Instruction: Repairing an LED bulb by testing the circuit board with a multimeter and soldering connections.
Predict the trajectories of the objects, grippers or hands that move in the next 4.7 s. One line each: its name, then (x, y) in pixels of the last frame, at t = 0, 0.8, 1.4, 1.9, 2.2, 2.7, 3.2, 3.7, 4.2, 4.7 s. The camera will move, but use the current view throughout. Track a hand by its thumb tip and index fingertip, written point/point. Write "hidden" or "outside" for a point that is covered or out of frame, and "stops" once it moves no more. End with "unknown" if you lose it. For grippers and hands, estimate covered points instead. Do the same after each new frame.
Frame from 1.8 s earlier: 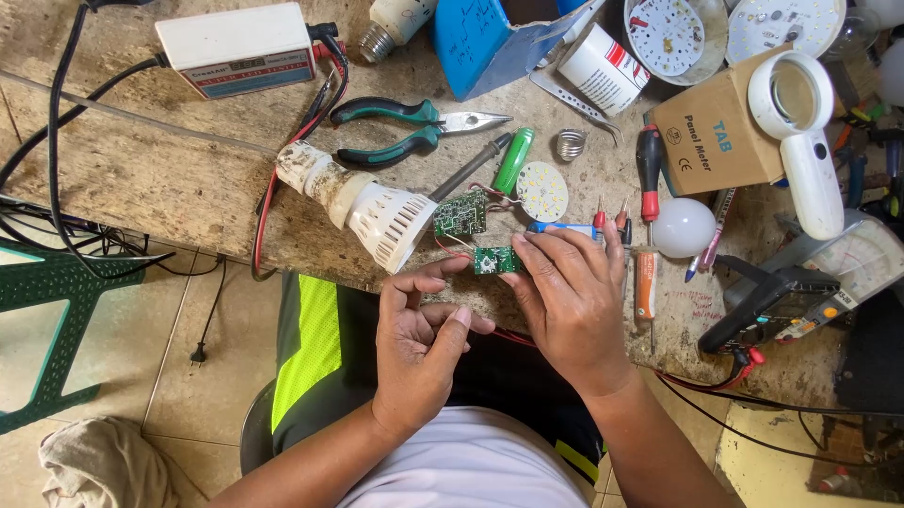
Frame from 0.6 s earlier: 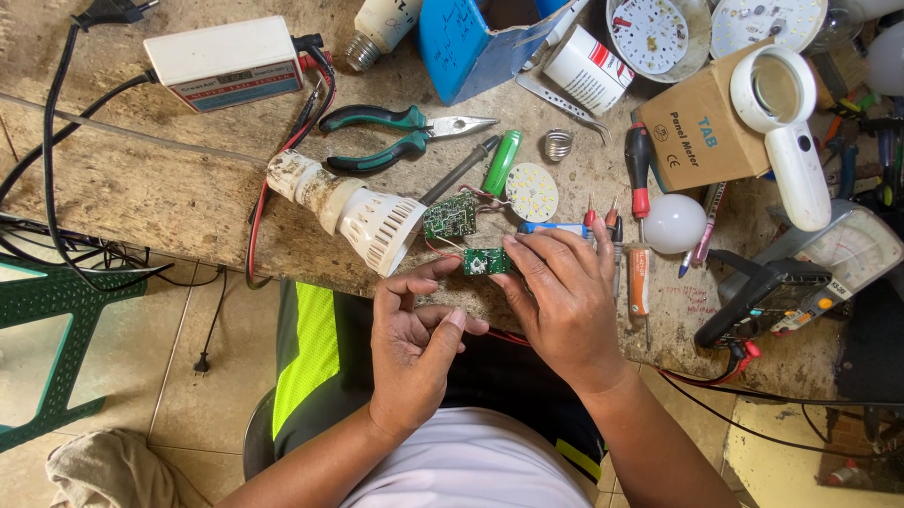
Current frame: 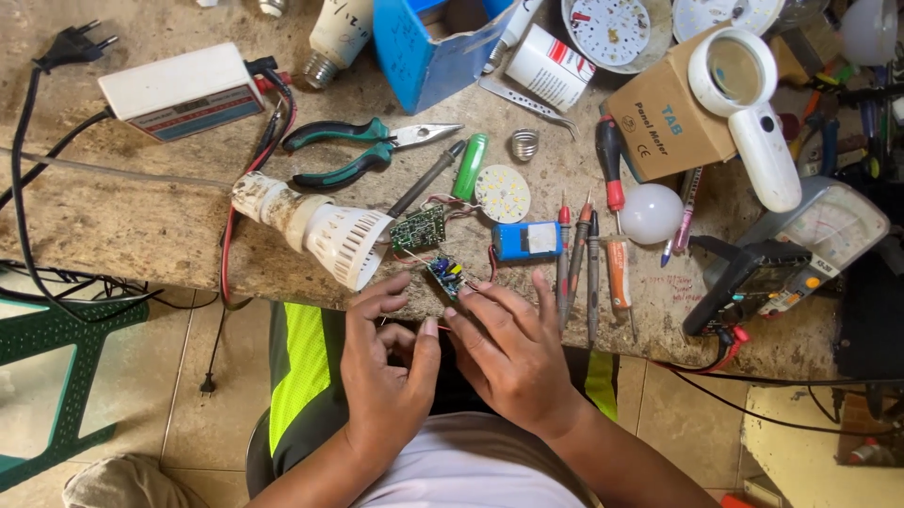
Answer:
yellow and green driver board: (418, 230) (418, 230) (418, 230) (418, 230) (418, 230) (418, 230) (418, 230) (422, 227) (426, 243) (427, 251)
left hand: (429, 323)/(404, 302) (469, 312)/(464, 303) (463, 307)/(458, 302) (462, 305)/(457, 304) (463, 308)/(459, 305) (463, 313)/(460, 303) (465, 305)/(459, 304) (431, 245)/(414, 218) (439, 260)/(425, 250) (437, 266)/(424, 261)
right hand: (455, 338)/(449, 311) (549, 284)/(571, 252) (538, 274)/(547, 228) (534, 276)/(542, 231) (525, 288)/(528, 266) (529, 278)/(533, 267) (535, 279)/(541, 270) (535, 280)/(539, 269) stops

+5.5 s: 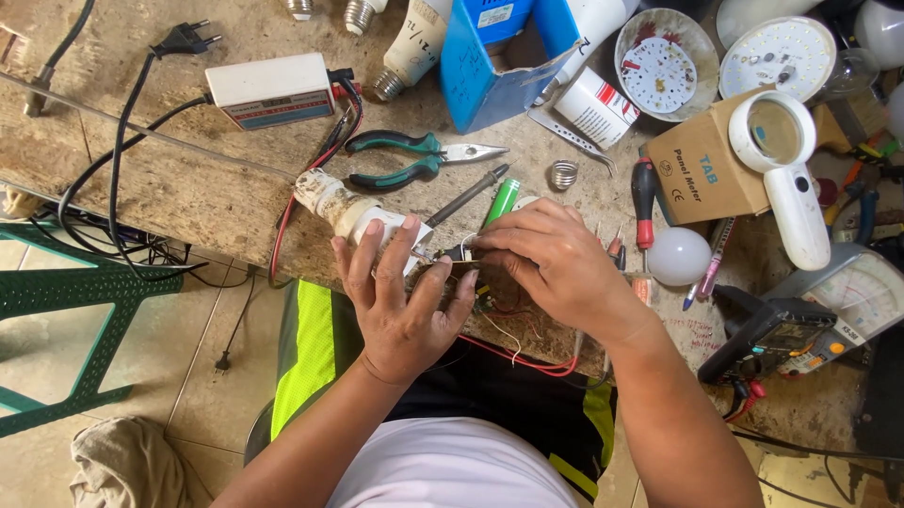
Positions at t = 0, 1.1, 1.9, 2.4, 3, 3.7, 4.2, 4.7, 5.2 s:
yellow and green driver board: (455, 262) (455, 271) (447, 272) (451, 272) (446, 269) (463, 264) (464, 260) (467, 276) (482, 244)
small round LED plate: (527, 205) (527, 205) (527, 205) (527, 205) (527, 205) (527, 205) (527, 205) (527, 205) (557, 224)
left hand: (472, 270)/(447, 269) (467, 286)/(451, 291) (473, 284)/(443, 301) (469, 284)/(447, 297) (461, 280)/(442, 286) (449, 290)/(444, 267) (447, 277)/(448, 261) (459, 281)/(458, 255) (470, 263)/(473, 237)
right hand: (500, 252)/(477, 242) (507, 315)/(512, 297) unknown

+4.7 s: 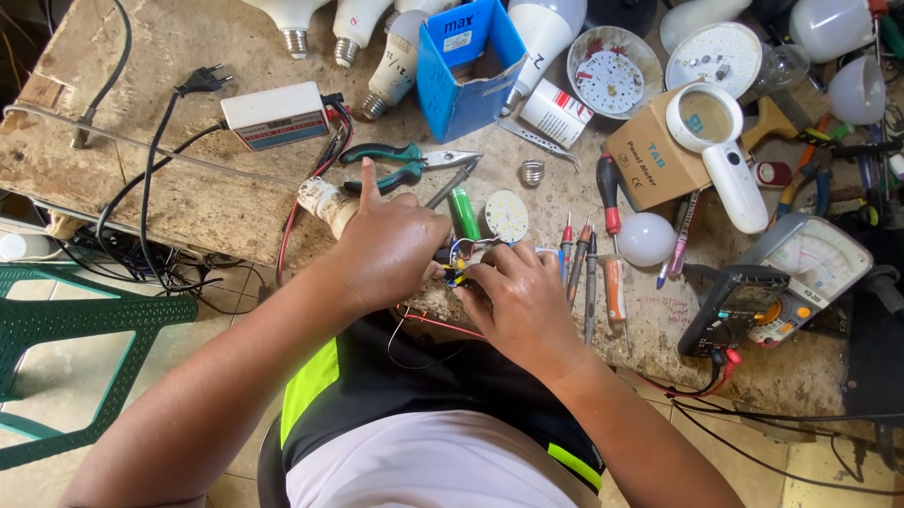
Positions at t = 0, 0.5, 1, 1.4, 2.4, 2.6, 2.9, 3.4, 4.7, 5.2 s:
yellow and green driver board: (449, 264) (462, 237) (462, 241) (461, 238) (459, 232) (464, 236) (463, 242) (461, 236) (449, 235) (449, 235)
small round LED plate: (506, 216) (530, 216) (525, 225) (513, 224) (524, 217) stops
left hand: (439, 263)/(438, 241) (450, 250)/(451, 227) (452, 250)/(451, 229) (453, 250)/(450, 231) (455, 242)/(455, 224) (453, 245)/(453, 223) (462, 258)/(454, 263) (460, 264)/(452, 277) (412, 341)/(404, 340) (413, 354)/(409, 348)
right hand: (460, 293)/(470, 278) (474, 263)/(482, 261) (459, 277)/(465, 258) (506, 252)/(504, 197) (457, 276)/(467, 272) (465, 283)/(473, 272) (478, 289)/(474, 274) (491, 275)/(484, 268) (608, 382)/(612, 375) (579, 305)/(585, 291)

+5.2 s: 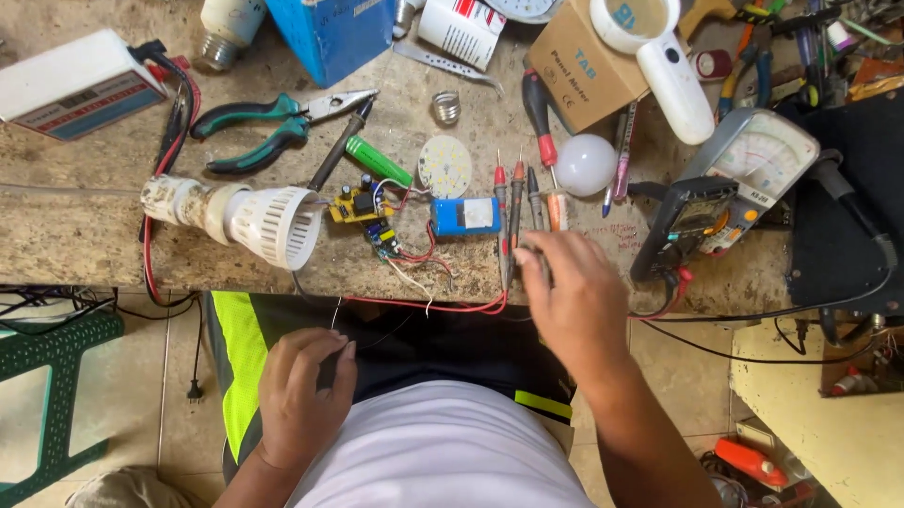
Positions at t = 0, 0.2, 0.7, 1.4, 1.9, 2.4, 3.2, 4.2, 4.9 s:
grey probe with red tip: (501, 220) (501, 220) (501, 220) (493, 245) (560, 233) (548, 246) (538, 277) (540, 273) (569, 229)
dark grey and red probe: (514, 212) (514, 212) (514, 212) (514, 212) (514, 212) (514, 212) (503, 240) outside hidden
left hand: (349, 345)/(342, 342) (371, 348)/(371, 343) (279, 344)/(264, 345) (447, 326)/(445, 313) (441, 338)/(442, 333) (450, 404)/(451, 389) (305, 312)/(277, 311) outside unknown
right hand: (521, 257)/(526, 240) (542, 266)/(551, 245) (494, 284)/(516, 252) (500, 311)/(503, 281) (618, 282)/(616, 244) (525, 274)/(540, 264) (497, 326)/(504, 324) (353, 448)/(351, 426) (544, 268)/(553, 276)

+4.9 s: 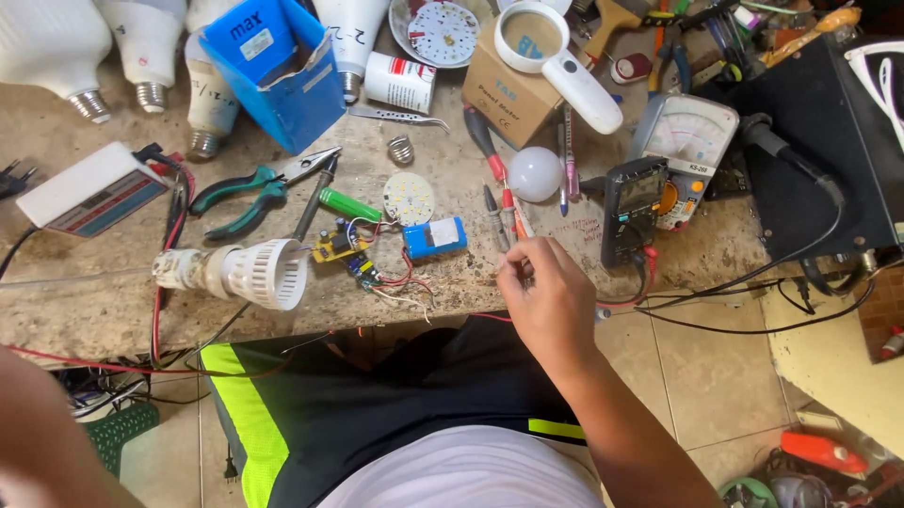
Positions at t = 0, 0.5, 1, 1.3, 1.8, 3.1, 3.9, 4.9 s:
grey probe with red tip: (510, 222) (502, 367) (657, 294) (495, 266) (446, 259) (438, 254) (444, 259) (441, 285)
grey probe with black tip: (496, 219) (428, 398) (287, 336) (327, 334) (331, 337) (324, 341) (300, 325) (341, 318)
right hand: (507, 265)/(514, 270) (506, 436)/(518, 413) (647, 311)/(647, 304) (474, 263)/(483, 230) (420, 259)/(421, 262) (411, 266)/(409, 260) (408, 264)/(408, 260) (409, 285)/(408, 276)

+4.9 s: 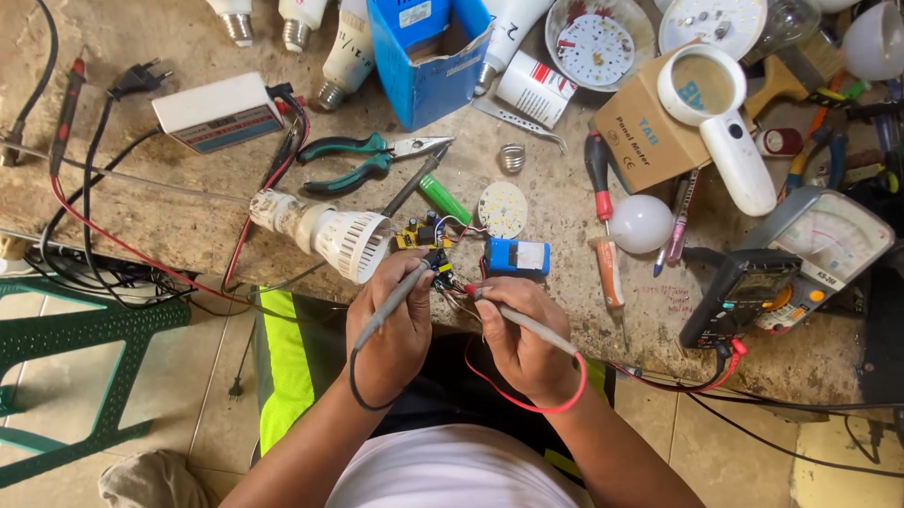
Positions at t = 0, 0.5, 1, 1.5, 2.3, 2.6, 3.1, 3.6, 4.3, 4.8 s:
grey probe with red tip: (524, 320) (546, 293) (503, 284) (464, 303) (463, 322) (535, 312) (523, 250) (511, 245) (484, 247) (474, 250)
grey probe with black tip: (393, 301) (389, 299) (387, 284) (388, 287) (408, 298) (399, 293) (403, 287) (407, 282) (390, 290) (392, 280)
left hand: (429, 268)/(417, 265) (422, 271)/(411, 261) (420, 254)/(406, 249) (427, 261)/(409, 252) (441, 277)/(427, 265) (438, 269)/(420, 261) (437, 266)/(422, 260) (435, 267)/(422, 255) (433, 271)/(429, 257) (433, 266)/(428, 261)
right hand: (484, 303)/(484, 293) (509, 278)/(500, 266) (468, 270)/(469, 251) (433, 293)/(455, 299) (437, 303)/(452, 307) (507, 276)/(493, 241) (468, 255)/(467, 248) (459, 251)/(462, 246) stops

